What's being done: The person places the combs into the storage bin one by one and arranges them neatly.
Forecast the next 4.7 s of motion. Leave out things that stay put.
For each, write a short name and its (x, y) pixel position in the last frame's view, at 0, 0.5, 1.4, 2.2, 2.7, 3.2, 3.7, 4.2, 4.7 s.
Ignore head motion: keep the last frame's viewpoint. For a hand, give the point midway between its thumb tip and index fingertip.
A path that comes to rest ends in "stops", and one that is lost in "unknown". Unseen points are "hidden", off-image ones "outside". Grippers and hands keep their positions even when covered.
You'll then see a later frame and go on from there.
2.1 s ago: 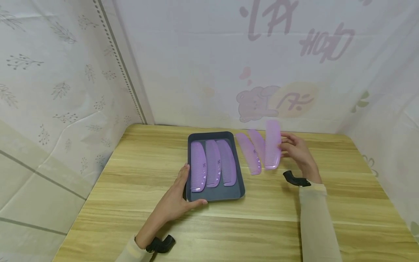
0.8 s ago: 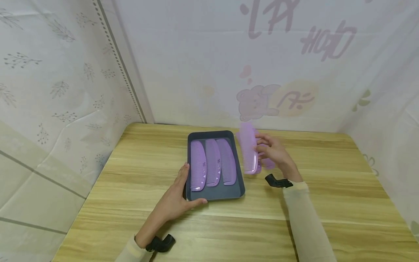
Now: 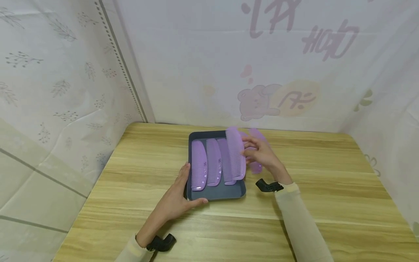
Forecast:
translucent purple comb: (236, 153) (229, 156) (216, 160) stops
right hand: (236, 146) (228, 148) (217, 150) (223, 143) (231, 139) (239, 136) (246, 136) (256, 137) (260, 138)

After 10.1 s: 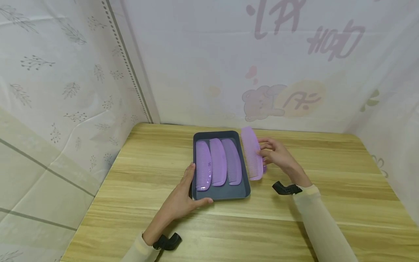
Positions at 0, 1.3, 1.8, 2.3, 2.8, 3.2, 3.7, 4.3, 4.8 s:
translucent purple comb: (253, 154) (233, 160) stops
right hand: (252, 147) (242, 146) (246, 140) (251, 140) (254, 143) (251, 147) (250, 150) (254, 150) (255, 148)

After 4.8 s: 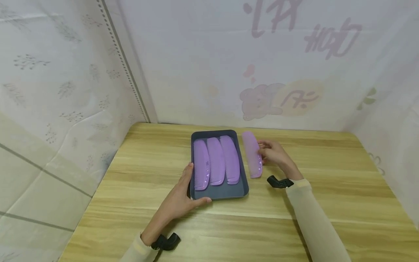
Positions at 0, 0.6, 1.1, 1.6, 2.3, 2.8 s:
translucent purple comb: (253, 154) (252, 153) (252, 151) (247, 150) (241, 152) (231, 159)
right hand: (253, 147) (254, 145) (253, 144) (247, 143) (239, 145) (240, 144)

